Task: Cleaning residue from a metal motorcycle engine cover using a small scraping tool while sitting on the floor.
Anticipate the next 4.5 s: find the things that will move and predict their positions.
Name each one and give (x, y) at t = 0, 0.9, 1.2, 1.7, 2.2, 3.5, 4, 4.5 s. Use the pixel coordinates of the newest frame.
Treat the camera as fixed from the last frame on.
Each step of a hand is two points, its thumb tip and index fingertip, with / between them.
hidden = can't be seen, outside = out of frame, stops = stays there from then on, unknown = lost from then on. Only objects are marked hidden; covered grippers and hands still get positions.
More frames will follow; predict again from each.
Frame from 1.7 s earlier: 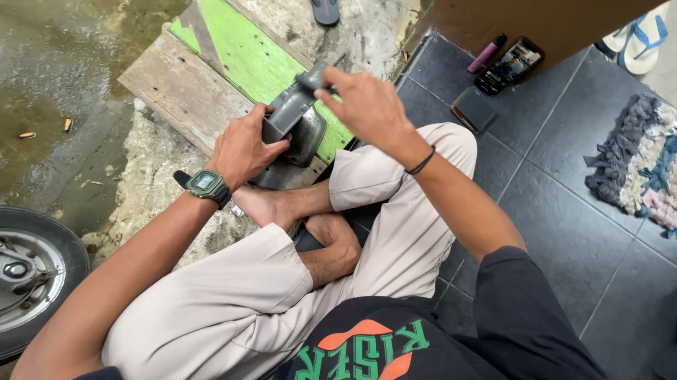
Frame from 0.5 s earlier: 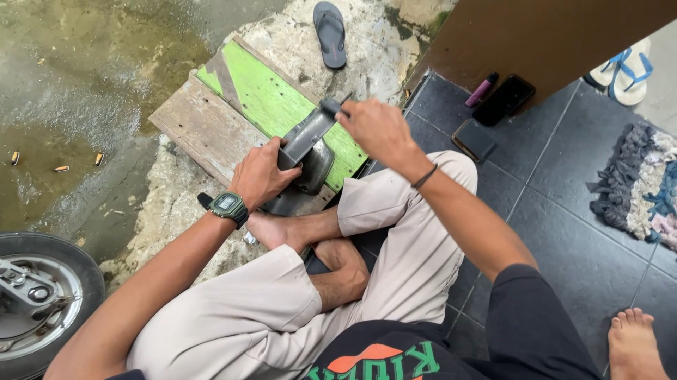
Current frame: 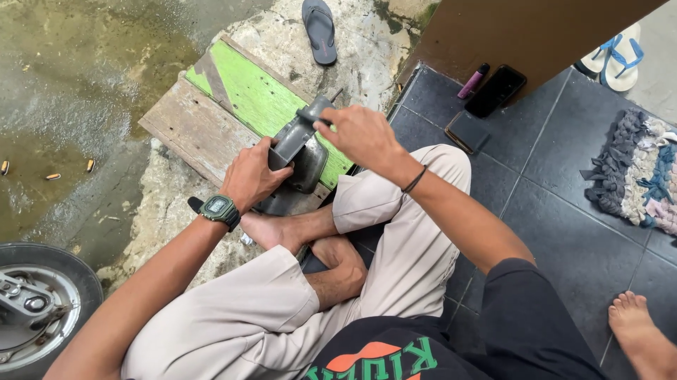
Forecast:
small gray-handled scrubbing brush: (318, 121) (326, 118) (328, 113) (317, 123) (330, 107) (323, 115) (330, 110) (323, 119)
right hand: (318, 122)/(326, 125) (323, 115)/(332, 122) (326, 109)/(334, 116) (314, 126)/(328, 127) (326, 109)/(339, 118) (320, 117)/(334, 121) (326, 114)/(342, 118) (320, 121)/(331, 119)

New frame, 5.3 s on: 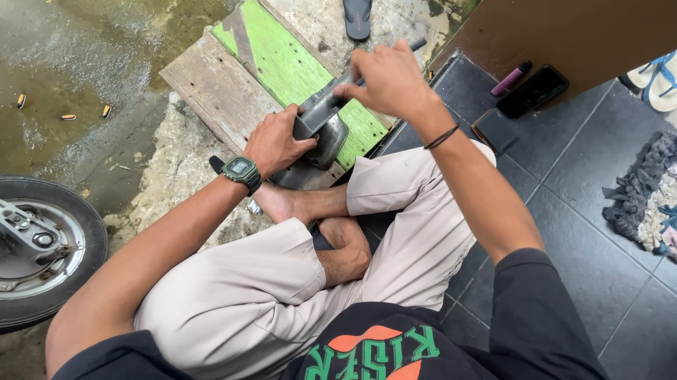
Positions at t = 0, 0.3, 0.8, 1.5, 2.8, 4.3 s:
small gray-handled scrubbing brush: (379, 72) (380, 69) (350, 85) (353, 80) (358, 138) (345, 131)
left hand: (310, 143)/(301, 117) (309, 144)/(300, 114) (310, 145)/(302, 122) (312, 143)/(301, 125) (326, 139)/(305, 115) (328, 144)/(305, 119)
right hand: (335, 91)/(361, 80) (333, 89)/(360, 74) (307, 122)/(331, 96) (314, 119)/(341, 90) (325, 129)/(331, 126) (318, 114)/(332, 119)

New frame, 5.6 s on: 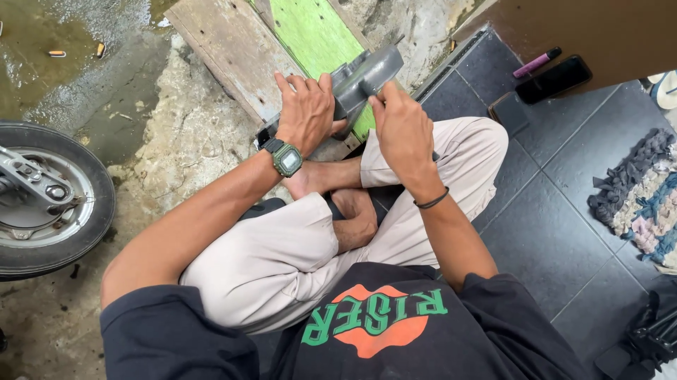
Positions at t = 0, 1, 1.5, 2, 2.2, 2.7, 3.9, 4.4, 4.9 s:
gray metal engine cover: (353, 93) (351, 88) (349, 87) stops
small gray-handled scrubbing brush: (391, 114) (387, 130) (388, 101) (377, 125) (387, 107) (390, 112) (380, 122) (387, 118) (388, 103)
right hand: (373, 100)/(382, 102) (355, 103)/(365, 111) (369, 88)/(378, 93) (344, 109)/(357, 110) (365, 88)/(376, 98) (365, 96)/(378, 102) (352, 105)/(365, 107) (356, 94)/(367, 102) (363, 87)/(376, 94)

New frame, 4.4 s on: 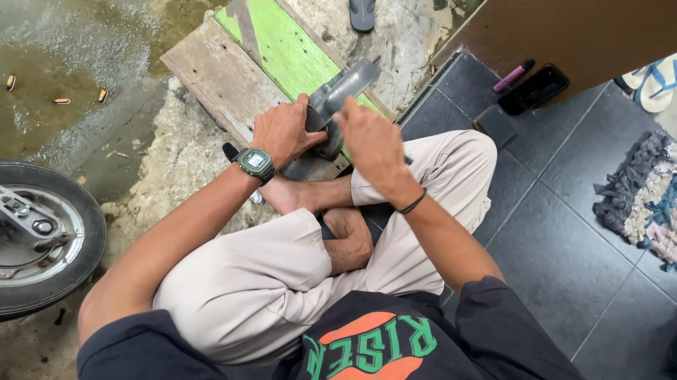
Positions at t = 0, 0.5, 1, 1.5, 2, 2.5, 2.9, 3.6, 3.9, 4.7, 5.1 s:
small gray-handled scrubbing brush: (370, 135) (369, 121) (391, 81) (375, 77) (389, 71) (379, 62) (370, 66) (389, 37) (390, 36) (392, 38) (393, 48)
left hand: (328, 134)/(299, 109) (329, 133)/(298, 111) (326, 127)/(309, 97) (315, 136)/(311, 104) (315, 135)/(307, 106) (319, 132)/(305, 110) (319, 131)/(303, 116) (318, 128)/(301, 115) stops
right hand: (338, 114)/(350, 122) (344, 108)/(357, 114) (380, 78)/(381, 74) (345, 69)/(348, 68) (368, 58)/(367, 54) (349, 59)/(349, 52) (337, 66)/(338, 60) (360, 41)/(362, 37) (363, 38)/(366, 27) (366, 40)/(369, 30) (368, 46)/(371, 39)

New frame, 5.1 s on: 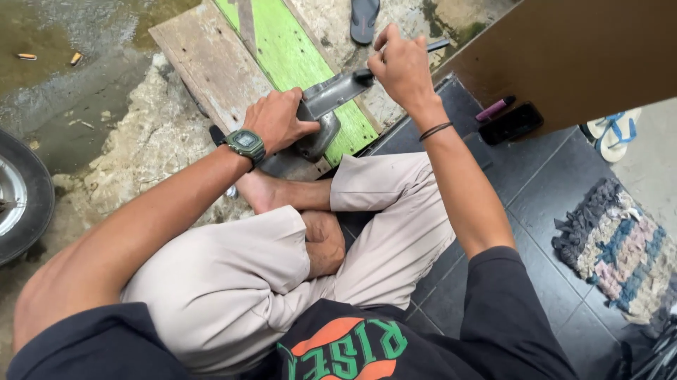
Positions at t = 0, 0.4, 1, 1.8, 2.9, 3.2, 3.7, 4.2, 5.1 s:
small gray-handled scrubbing brush: (401, 60) (405, 70) (394, 70) (396, 71) (399, 73) (403, 76) (382, 87) (399, 76) (382, 89)
right hand: (376, 54)/(380, 47) (384, 59)/(386, 54) (375, 59)/(374, 58) (377, 59)/(380, 51) (381, 60)/(383, 57) (383, 63)/(389, 58) (357, 82)/(359, 76) (377, 64)/(379, 62) (359, 79)/(359, 75)

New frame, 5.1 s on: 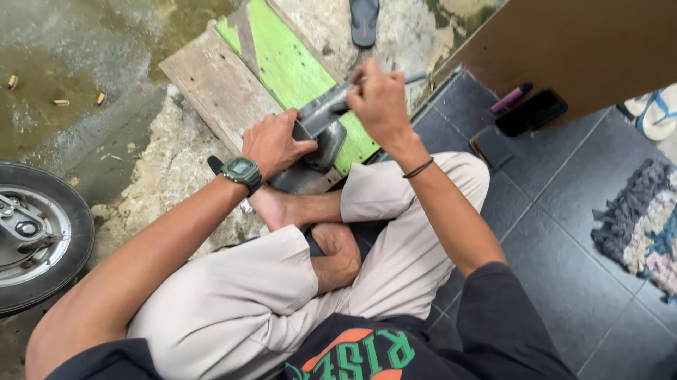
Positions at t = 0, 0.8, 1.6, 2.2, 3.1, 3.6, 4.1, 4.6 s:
small gray-handled scrubbing brush: (379, 93) (375, 86) (389, 85) (381, 100) (400, 89) (399, 92) (389, 90) (396, 80)
right hand: (354, 85)/(353, 81) (349, 82)/(348, 77) (369, 74)/(369, 69) (360, 94)/(362, 85) (379, 81)/(384, 73) (382, 85)/(387, 76) (367, 80)/(368, 74) (372, 67)/(376, 65)

